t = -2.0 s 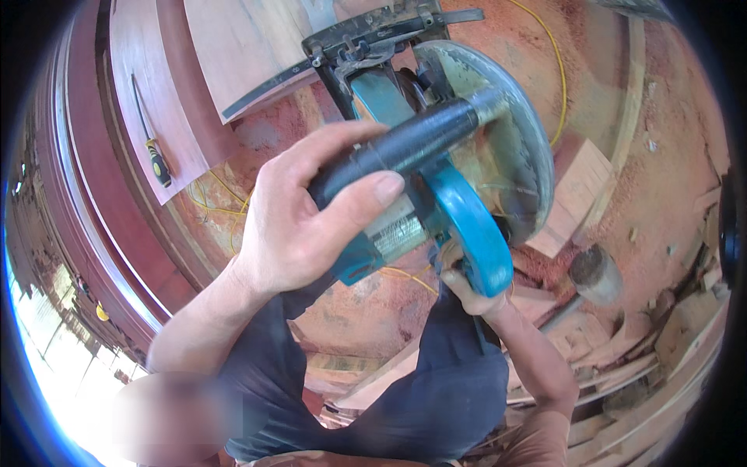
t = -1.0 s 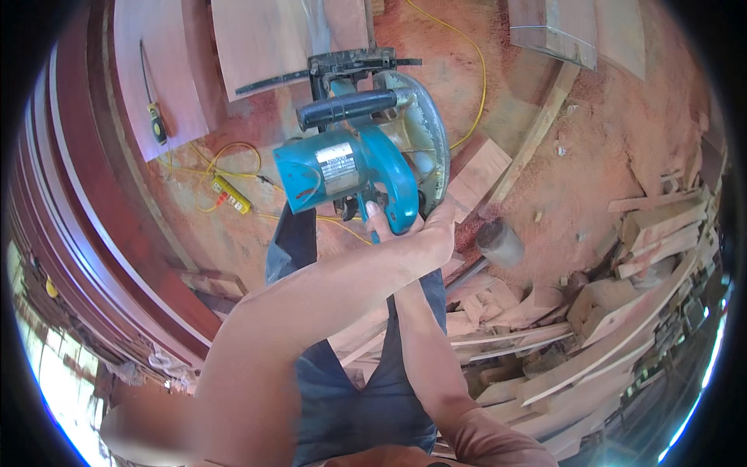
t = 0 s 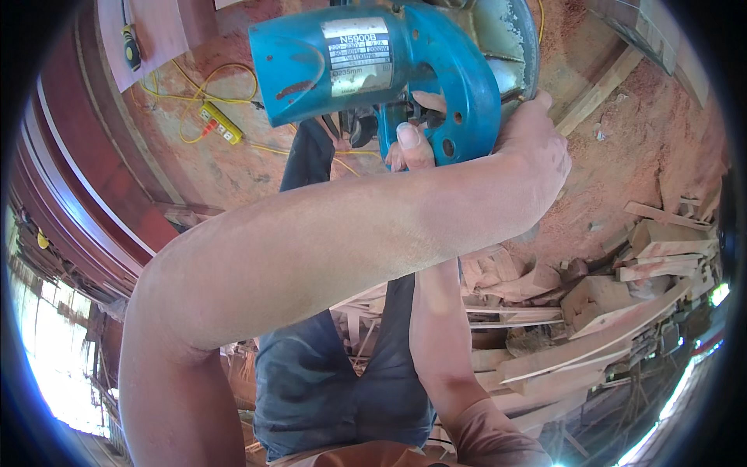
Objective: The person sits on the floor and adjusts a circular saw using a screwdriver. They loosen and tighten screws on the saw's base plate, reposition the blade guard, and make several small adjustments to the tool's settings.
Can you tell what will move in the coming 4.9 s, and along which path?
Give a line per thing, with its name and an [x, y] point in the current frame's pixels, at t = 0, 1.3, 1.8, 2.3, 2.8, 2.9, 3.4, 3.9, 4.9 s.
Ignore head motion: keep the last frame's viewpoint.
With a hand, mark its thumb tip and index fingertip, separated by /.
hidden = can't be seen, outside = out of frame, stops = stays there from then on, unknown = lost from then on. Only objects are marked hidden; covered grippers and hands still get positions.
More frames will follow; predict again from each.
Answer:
left hand: [450, 140]/[477, 123] [446, 135]/[481, 115] [507, 166]/[502, 162] [503, 173]/[502, 169] [481, 176]/[486, 164] [484, 177]/[490, 163] [493, 182]/[506, 159] [488, 189]/[506, 157] [293, 62]/[274, 42]
right hand: [386, 152]/[407, 130] [384, 147]/[404, 124] [378, 134]/[397, 110] [382, 138]/[400, 115] [389, 149]/[407, 124] [389, 149]/[408, 124] [387, 157]/[406, 129] [387, 153]/[405, 125] [379, 154]/[405, 126]

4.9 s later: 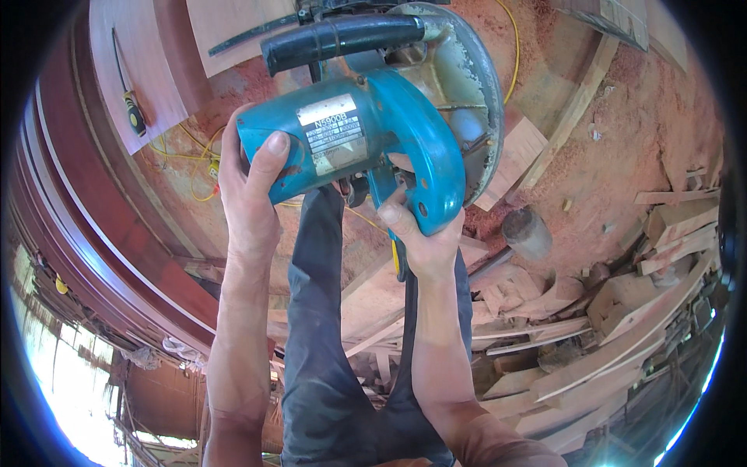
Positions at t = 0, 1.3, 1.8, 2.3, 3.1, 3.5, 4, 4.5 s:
left hand: [279, 133]/[263, 109] [251, 122]/[261, 108] [256, 117]/[260, 100] [256, 114]/[260, 96] [261, 125]/[259, 106] [277, 149]/[264, 121] [292, 157]/[264, 127] [302, 159]/[266, 127]
right hand: [372, 205]/[394, 174] [378, 186]/[394, 169] [381, 181]/[396, 165] [381, 178]/[397, 161] [381, 187]/[396, 162] [380, 207]/[393, 178] [382, 200]/[395, 190] [389, 203]/[399, 184]

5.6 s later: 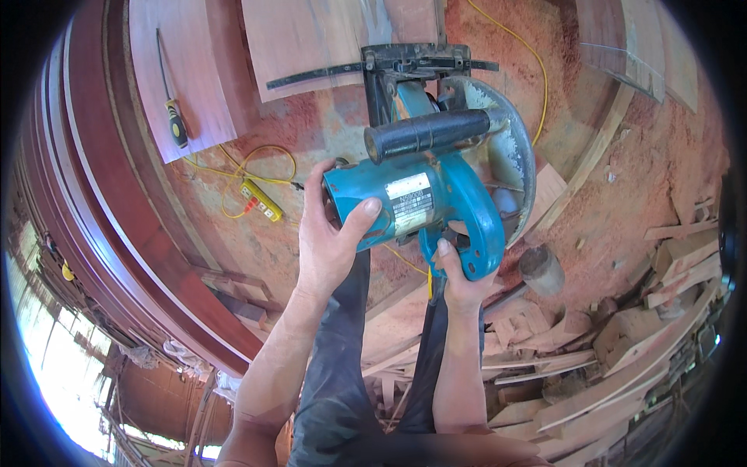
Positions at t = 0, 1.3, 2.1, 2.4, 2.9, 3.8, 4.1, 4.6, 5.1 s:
left hand: [375, 200]/[331, 163] [469, 221]/[467, 174] [412, 143]/[387, 135] [428, 147]/[407, 143] [435, 158]/[415, 150] [432, 167]/[412, 157] [435, 169]/[415, 155] [434, 178]/[416, 160] [431, 184]/[413, 166]
right hand: [438, 246]/[453, 224] [392, 238]/[409, 209] [412, 236]/[422, 221] [421, 238]/[429, 224] [427, 238]/[436, 230] [425, 237]/[433, 228] [425, 235]/[434, 225] [419, 232]/[430, 217] [415, 231]/[427, 216]

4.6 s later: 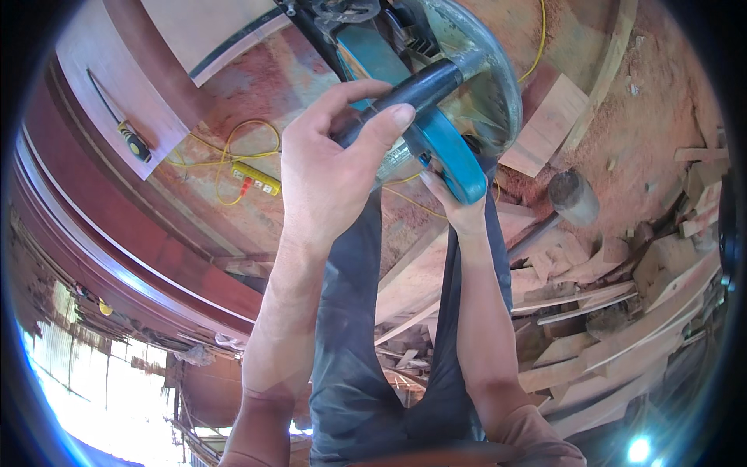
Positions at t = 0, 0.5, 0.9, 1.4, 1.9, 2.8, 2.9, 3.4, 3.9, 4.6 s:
teal circular saw: [414, 91] [413, 90] [415, 91] [414, 90] [414, 86] [367, 168] [359, 167] [352, 130] [362, 111] [395, 94]
left hand: [408, 111]/[384, 93] [409, 119]/[385, 102] [416, 126]/[393, 107] [427, 136]/[404, 115] [418, 133]/[401, 113] [384, 242]/[369, 229] [379, 246]/[364, 233] [384, 210]/[362, 194] [396, 188]/[373, 176] [421, 163]/[394, 152]
right hand: [422, 176]/[432, 157] [418, 176]/[428, 155] [422, 174]/[433, 150] [429, 164]/[439, 145] [422, 161]/[431, 146] [390, 236]/[402, 210] [389, 237]/[401, 213] [401, 200]/[406, 185] [408, 185]/[415, 167] [419, 177]/[426, 155]

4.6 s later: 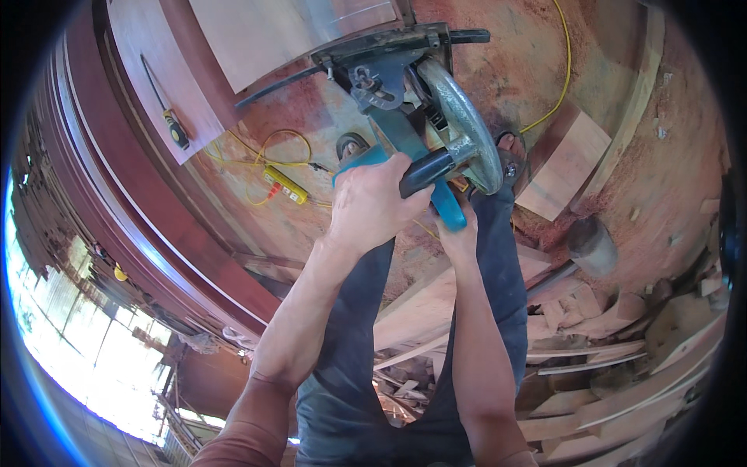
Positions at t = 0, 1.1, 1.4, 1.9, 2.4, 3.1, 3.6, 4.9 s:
teal circular saw: [414, 123] [418, 109] [412, 108] [421, 109] [426, 117] [416, 113] [415, 111] [418, 124]
yellow and black screwdriver: [167, 113] [167, 113] [167, 113] [167, 113] [167, 113] [176, 87] [155, 105] [377, 192]
left hand: [425, 189]/[402, 176] [435, 165]/[422, 137] [426, 160]/[421, 130] [410, 147]/[413, 112] [426, 139]/[435, 119] [185, 92]/[176, 96] [167, 113]/[170, 107] [340, 46]/[332, 30]
right hand: [432, 206]/[443, 186] [436, 209]/[457, 180] [455, 236]/[477, 203] [402, 294]/[411, 279] [457, 200]/[483, 179] [456, 193]/[476, 170] [458, 187]/[473, 160] [377, 242]/[391, 203]

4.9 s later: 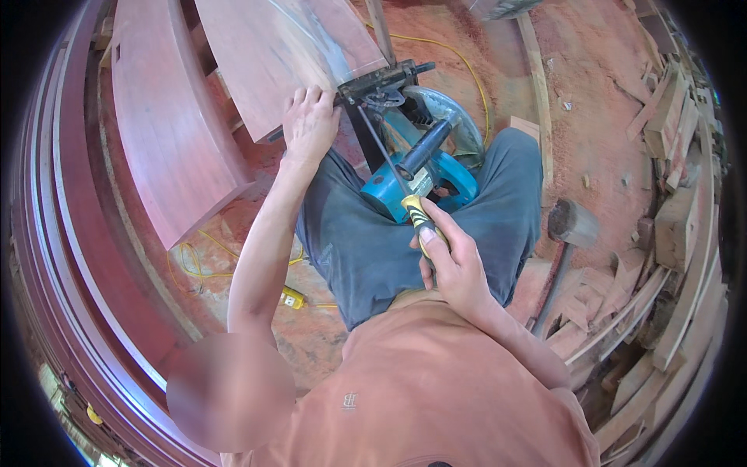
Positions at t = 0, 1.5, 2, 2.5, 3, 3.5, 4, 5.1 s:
yellow and black screwdriver: [406, 196] [405, 175] [405, 183] [409, 190] [411, 201] [406, 209] [414, 192] [524, 97]
right hand: [426, 233]/[421, 205] [441, 192]/[412, 197] [436, 192]/[417, 198] [432, 192]/[411, 190] [432, 194]/[408, 195] [425, 214]/[409, 202] [432, 225]/[420, 175] [535, 121]/[538, 108]

